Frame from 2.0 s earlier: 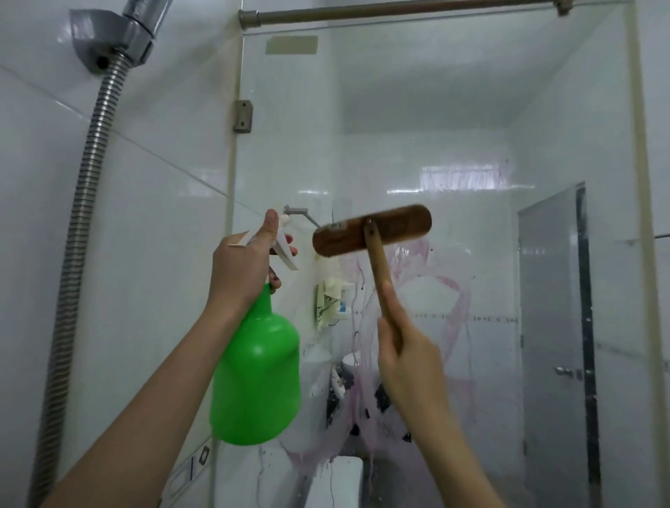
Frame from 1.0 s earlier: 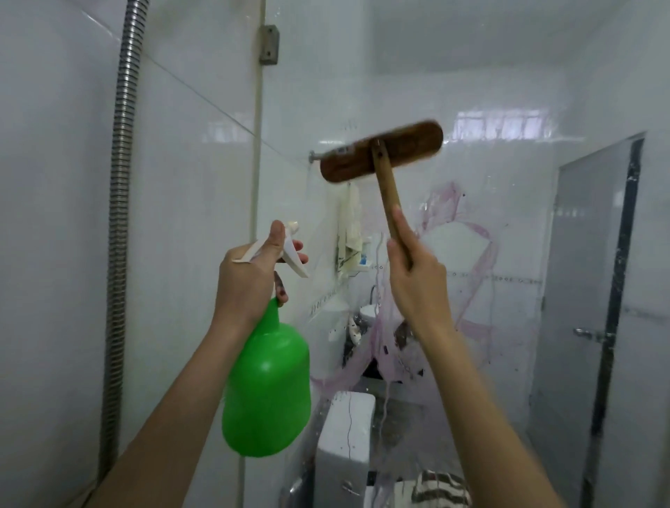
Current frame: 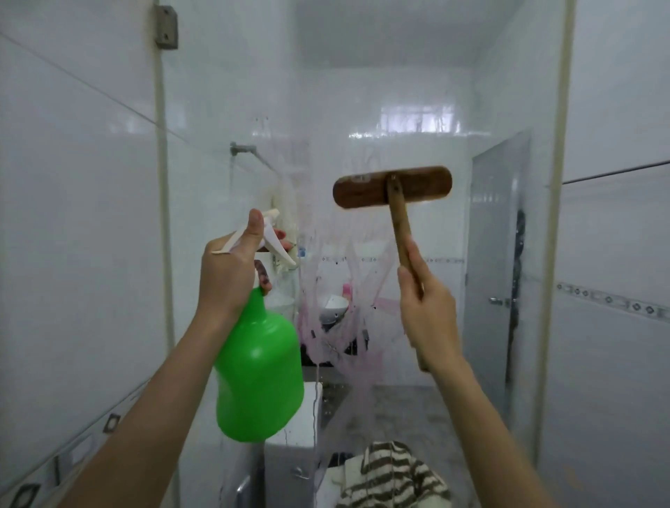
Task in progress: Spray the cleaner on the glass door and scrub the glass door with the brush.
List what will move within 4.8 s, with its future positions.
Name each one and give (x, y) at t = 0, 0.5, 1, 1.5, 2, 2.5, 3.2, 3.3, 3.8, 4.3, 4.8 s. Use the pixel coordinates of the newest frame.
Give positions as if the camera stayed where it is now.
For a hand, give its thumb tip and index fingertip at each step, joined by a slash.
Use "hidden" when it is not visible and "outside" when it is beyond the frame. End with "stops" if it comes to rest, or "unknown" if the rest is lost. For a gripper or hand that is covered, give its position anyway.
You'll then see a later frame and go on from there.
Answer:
green spray bottle: (261, 361) (299, 356) (323, 344) (257, 373) (196, 394) (171, 419) (186, 489) (188, 487) (171, 506) (200, 498) (250, 476)
wooden scrub brush: (397, 203) (482, 123) (486, 156) (402, 238) (302, 178) (285, 179) (304, 311) (292, 294) (243, 271) (298, 244) (383, 248)
left hand: (251, 200)/(284, 224) (292, 213)/(316, 225) (308, 201)/(334, 218) (240, 217)/(269, 229) (180, 235)/(219, 256) (159, 263)/(195, 277) (183, 334)/(211, 366) (180, 336)/(208, 370) (163, 350)/(193, 362) (190, 339)/(221, 354) (242, 327)/(267, 343)
right hand: (401, 264)/(405, 229) (483, 182)/(492, 152) (485, 218)/(491, 184) (400, 304)/(408, 266) (313, 239)/(316, 203) (301, 243)/(300, 207) (320, 390)/(323, 348) (308, 373)/(310, 330) (268, 337)/(265, 297) (318, 317)/(321, 280) (389, 327)/(395, 291)

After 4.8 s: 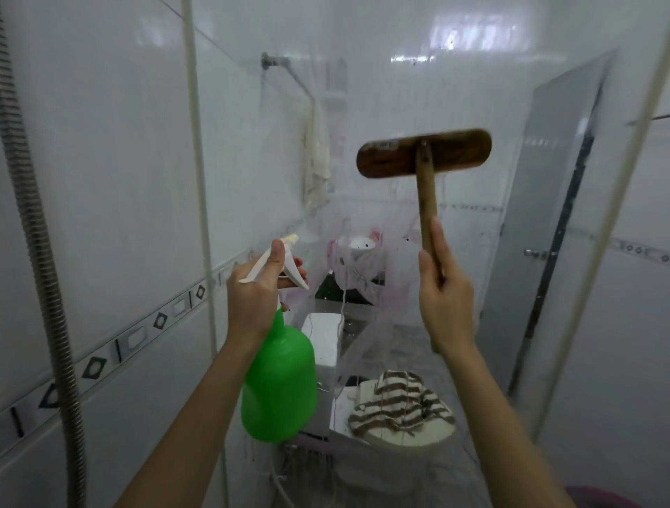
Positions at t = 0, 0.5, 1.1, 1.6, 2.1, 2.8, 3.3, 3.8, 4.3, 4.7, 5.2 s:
green spray bottle: (280, 372) (310, 360) (329, 384) (331, 400) (280, 412) (251, 419) (249, 417) (270, 419) (238, 451) (206, 455) (190, 472)
wooden scrub brush: (425, 170) (447, 250) (487, 183) (503, 252) (412, 320) (342, 267) (383, 287) (425, 272) (346, 284) (267, 276) (243, 279)
left hand: (273, 242)/(297, 261) (309, 230)/(329, 249) (336, 263)/(351, 276) (339, 280)/(357, 304) (285, 289)/(301, 323) (241, 292)/(262, 322) (246, 292)/(266, 304) (269, 295)/(289, 307) (242, 324)/(260, 350) (196, 331)/(219, 345) (171, 340)/(201, 351)
right hand: (421, 255)/(433, 219) (439, 326)/(454, 289) (477, 267)/(493, 232) (490, 336)/(509, 303) (433, 402)/(438, 362) (372, 341)/(374, 304) (394, 368)/(401, 330) (427, 352)/(436, 316) (380, 362)/(381, 325) (311, 339)/(307, 306) (297, 331)/(290, 302)

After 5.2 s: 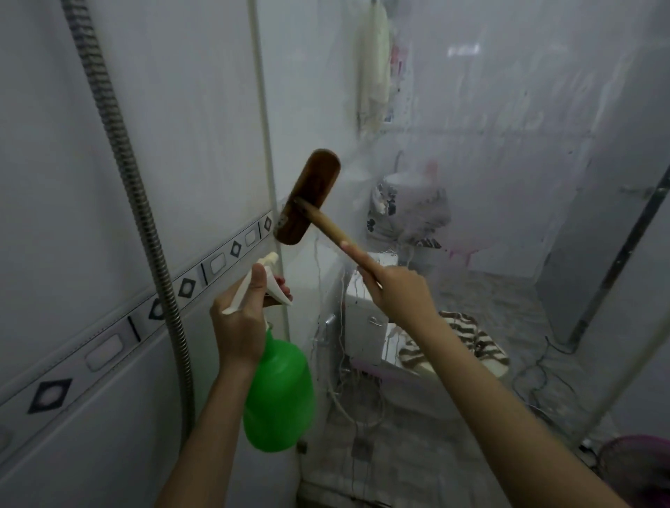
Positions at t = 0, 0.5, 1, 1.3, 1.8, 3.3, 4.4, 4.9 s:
green spray bottle: (278, 384) (284, 401) (323, 415) (375, 422) (410, 409) (314, 433) (290, 477) (287, 484)
wooden scrub brush: (311, 209) (379, 249) (447, 297) (527, 202) (537, 256) (383, 316) (354, 395) (329, 382)
left hand: (251, 266)/(278, 279) (266, 280)/(290, 291) (307, 289)/(328, 304) (363, 293)/(380, 304) (402, 298)/(418, 325) (300, 381)/(320, 370) (269, 416)/(289, 406) (265, 422)/(287, 416)
right hand: (367, 265)/(359, 234) (424, 317)/(420, 281) (467, 379)/(473, 340) (523, 299)/(541, 262) (520, 327)/(541, 297) (394, 338)/(395, 313) (366, 431)/(365, 410) (346, 410)/(343, 390)

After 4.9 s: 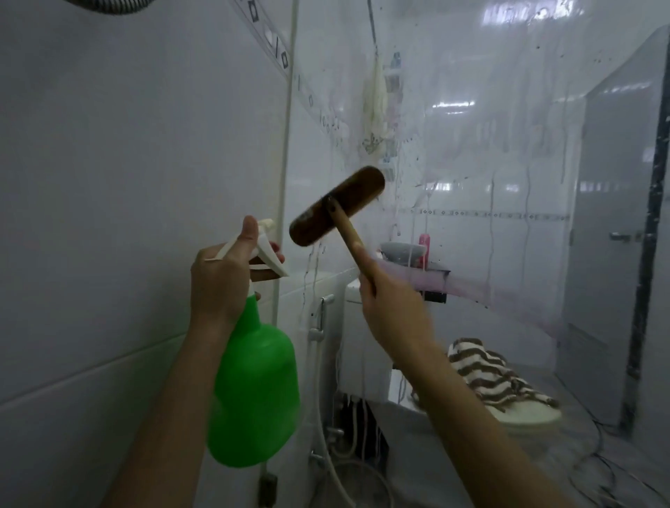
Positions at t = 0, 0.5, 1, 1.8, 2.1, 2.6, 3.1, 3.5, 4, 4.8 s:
green spray bottle: (253, 380) (272, 379) (255, 402) (276, 432) (291, 428) (339, 430) (361, 433) (395, 429) (405, 419) (428, 410)
wooden scrub brush: (341, 220) (382, 260) (328, 195) (373, 208) (431, 250) (456, 222) (520, 240) (539, 251) (563, 301) (571, 276)
left hand: (244, 216)/(276, 245) (262, 233)/(286, 268) (241, 242)/(267, 269) (263, 263)/(292, 289) (285, 259)/(314, 287) (334, 266)/(358, 293) (363, 274)/(367, 281) (399, 275)/(397, 287) (407, 267)/(413, 274) (431, 246)/(458, 270)
right hand: (363, 274)/(359, 247) (410, 330)/(405, 305) (349, 244)/(347, 221) (391, 265)/(385, 251) (445, 317)/(446, 279) (469, 287)/(470, 249) (524, 317)/(535, 276) (545, 329)/(558, 287) (574, 385)/(587, 338) (580, 352)/(593, 307)

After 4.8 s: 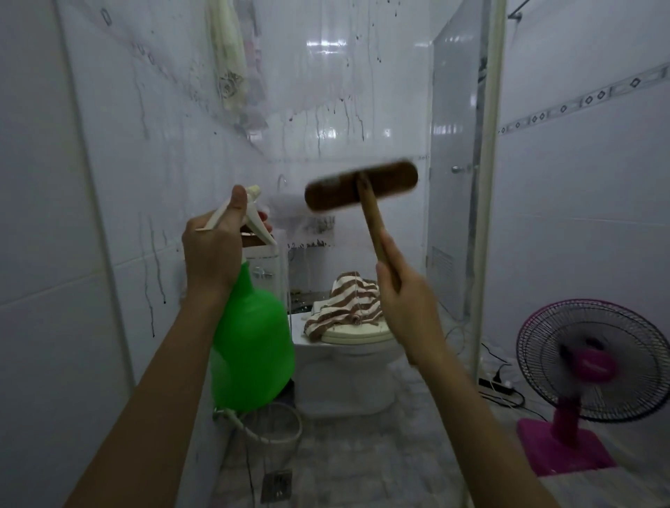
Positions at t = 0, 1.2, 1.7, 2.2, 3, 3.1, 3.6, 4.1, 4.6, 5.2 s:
green spray bottle: (252, 338) (276, 315) (318, 335) (333, 371) (294, 399) (287, 401) (237, 427) (163, 481) outside outside
wooden scrub brush: (368, 200) (372, 150) (442, 208) (447, 287) (394, 302) (383, 279) (313, 222) (223, 226) (210, 267) (261, 379)
left hand: (238, 185)/(267, 206) (258, 166)/(286, 189) (304, 194)/(321, 216) (328, 242)/(345, 269) (282, 266)/(302, 277) (277, 268)/(295, 279) (218, 289)/(238, 296) (126, 341)/(160, 348) (81, 399)/(131, 398) (83, 428)/(123, 445)
right hand: (379, 262)/(385, 224) (385, 219)/(391, 182) (446, 269)/(455, 235) (450, 354)/(461, 318) (405, 374)/(412, 335) (399, 347)/(402, 308) (336, 289)/(338, 251) (254, 279)/(250, 254) (245, 319)/(242, 297) (287, 446)/(285, 404)

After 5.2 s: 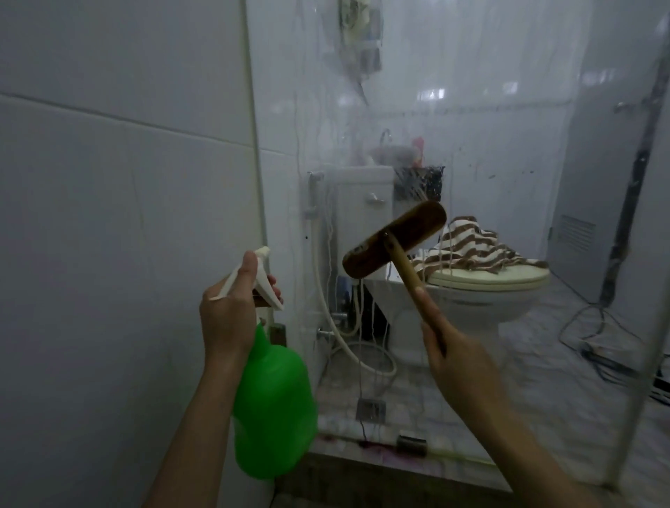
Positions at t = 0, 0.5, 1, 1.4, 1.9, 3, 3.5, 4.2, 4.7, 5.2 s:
green spray bottle: (273, 398) (255, 429) (274, 432) (315, 410) (392, 389) (461, 412) (470, 479) outside outside outside
wooden scrub brush: (398, 252) (343, 265) (383, 258) (438, 254) (497, 185) (618, 303) (591, 401) (606, 360) (585, 394) (535, 401)
left hand: (246, 252)/(273, 280) (235, 279)/(261, 295) (257, 289)/(281, 301) (303, 262)/(329, 278) (366, 249)/(392, 261) (453, 275)/(473, 287) (473, 353)/(483, 359) (471, 398)/(504, 415) (453, 412)/(475, 426) (434, 406)/(454, 422)
right hand: (422, 326)/(423, 281) (374, 326)/(368, 288) (402, 332)/(404, 293) (447, 332)/(456, 293) (504, 264)/(517, 224) (600, 388)/(619, 355) (581, 487)/(598, 453) (597, 449)/(612, 417) (585, 487)/(600, 453) (546, 499)/(556, 460)

